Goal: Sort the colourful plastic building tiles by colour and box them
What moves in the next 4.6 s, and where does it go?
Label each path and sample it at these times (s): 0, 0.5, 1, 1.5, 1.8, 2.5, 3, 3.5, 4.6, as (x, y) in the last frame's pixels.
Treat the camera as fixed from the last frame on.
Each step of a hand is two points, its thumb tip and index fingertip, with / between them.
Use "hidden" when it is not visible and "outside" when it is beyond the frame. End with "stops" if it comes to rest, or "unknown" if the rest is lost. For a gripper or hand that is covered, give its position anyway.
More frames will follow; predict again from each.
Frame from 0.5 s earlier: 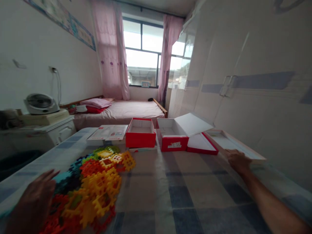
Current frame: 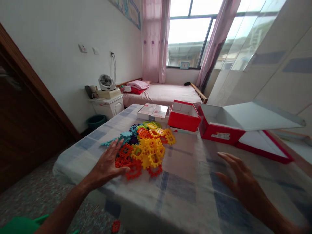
pile of colourful plastic tiles: (144, 146) (148, 144) (152, 145) (156, 147) (154, 149) (157, 147) (165, 152) (165, 154) (164, 159)
left hand: (129, 165)/(122, 140) (155, 171)/(151, 145) (182, 154)/(181, 142) (143, 123)/(140, 122) (134, 125)/(132, 125) (159, 131)/(154, 124) (177, 138)/(176, 129) (166, 130)/(160, 123) (122, 139)/(116, 136)
right hand: (220, 172)/(220, 154) (183, 169)/(182, 152) (192, 161)/(192, 145) (189, 128)/(186, 114) (187, 121)/(184, 110) (186, 155)/(186, 142) (193, 151)/(195, 140) (204, 145)/(204, 139) (206, 144)/(204, 139)

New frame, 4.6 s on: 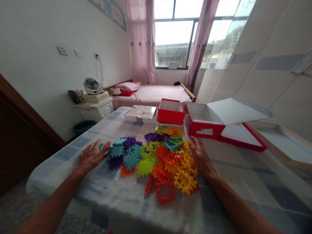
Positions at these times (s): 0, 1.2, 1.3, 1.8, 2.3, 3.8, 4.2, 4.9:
pile of colourful plastic tiles: (154, 160) (164, 164) (165, 163) (168, 160) (170, 163) (170, 171) (171, 171) (170, 175)
left hand: (108, 145)/(103, 141) (133, 207)/(149, 164) (145, 196)/(154, 160) (146, 140)/(146, 134) (174, 146)/(175, 136) (188, 133)/(187, 133) (189, 139)/(187, 135) (196, 154)/(197, 154)
right hand: (191, 142)/(191, 136) (189, 143)/(190, 137) (189, 143)/(189, 137) (195, 142)/(194, 137) (193, 142)/(192, 138) (202, 139)/(197, 138) (202, 139)/(196, 139) (199, 139)/(195, 138)

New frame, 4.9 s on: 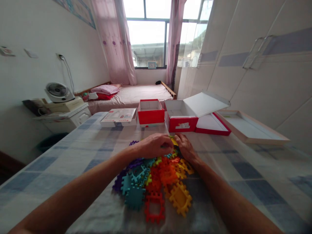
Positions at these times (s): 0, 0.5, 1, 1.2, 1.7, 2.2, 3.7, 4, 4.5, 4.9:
pile of colourful plastic tiles: (154, 175) (153, 168) (154, 163) (155, 164) (158, 163) (156, 158) (156, 160) stops
bunch of yellow plastic tiles: hidden hidden hidden hidden hidden hidden (180, 180) (180, 180) (180, 180) (178, 172)
left hand: (172, 150)/(174, 149) (155, 213)/(163, 170) (135, 158)/(132, 147) (150, 159)/(150, 147) (140, 229)/(159, 176) (147, 160)/(147, 145) (142, 135)/(146, 141) stops
right hand: (176, 135)/(174, 133) (176, 199)/(167, 160) (171, 165)/(174, 146) (170, 165)/(172, 146) (186, 195)/(179, 156) (175, 174)/(176, 149) (183, 160)/(180, 144) (181, 157)/(178, 143) (182, 158)/(179, 147) (181, 184)/(173, 157)

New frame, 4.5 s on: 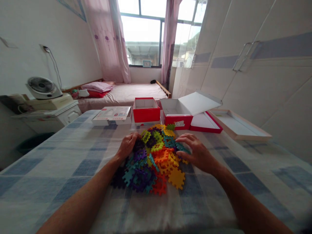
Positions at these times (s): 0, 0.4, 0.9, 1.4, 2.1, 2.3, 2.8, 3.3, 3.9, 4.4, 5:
bunch of yellow plastic tiles: (176, 177) (174, 168) (173, 160) (172, 153) (229, 159) (252, 162) stops
yellow tile with round opening: hidden hidden hidden (173, 170) (173, 170) (173, 170) (174, 170) (171, 165) (169, 159) (177, 154) (234, 157)
right hand: (178, 155)/(175, 144) (177, 180)/(170, 154) (178, 161)/(171, 152) (175, 154)/(171, 150) unknown

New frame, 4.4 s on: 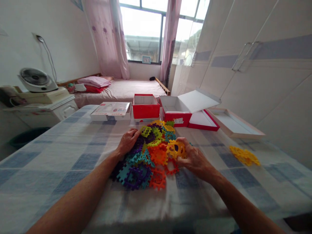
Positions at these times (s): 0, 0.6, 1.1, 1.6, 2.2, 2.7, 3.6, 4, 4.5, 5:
yellow tile with round opening: (176, 149) (229, 153) (229, 155) (229, 155) (229, 155) (229, 155) hidden hidden hidden hidden
yellow square frame tile: (182, 154) (182, 154) (182, 153) (184, 153) (217, 151) (219, 150) hidden hidden hidden hidden
solid yellow toothed tile: hidden hidden hidden hidden hidden (158, 158) (223, 149) stops
yellow square window tile: hidden hidden hidden hidden hidden hidden hidden (169, 128) (167, 127) (179, 126)
right hand: (180, 158)/(176, 143) (231, 150)/(230, 137) (182, 158)/(186, 152) (189, 160)/(187, 149) (207, 150)/(207, 143) (166, 162)/(166, 157) (199, 142)/(198, 135) (173, 146)/(170, 141) (169, 131)/(169, 130) (181, 126)/(180, 126)

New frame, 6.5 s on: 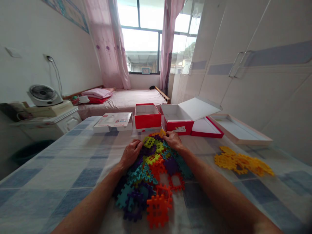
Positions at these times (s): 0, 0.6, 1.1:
small yellow toothed tile: (162, 134) (155, 132) (174, 128)
right hand: (163, 136)/(164, 138) (158, 135)/(157, 135) (179, 129)/(177, 128)

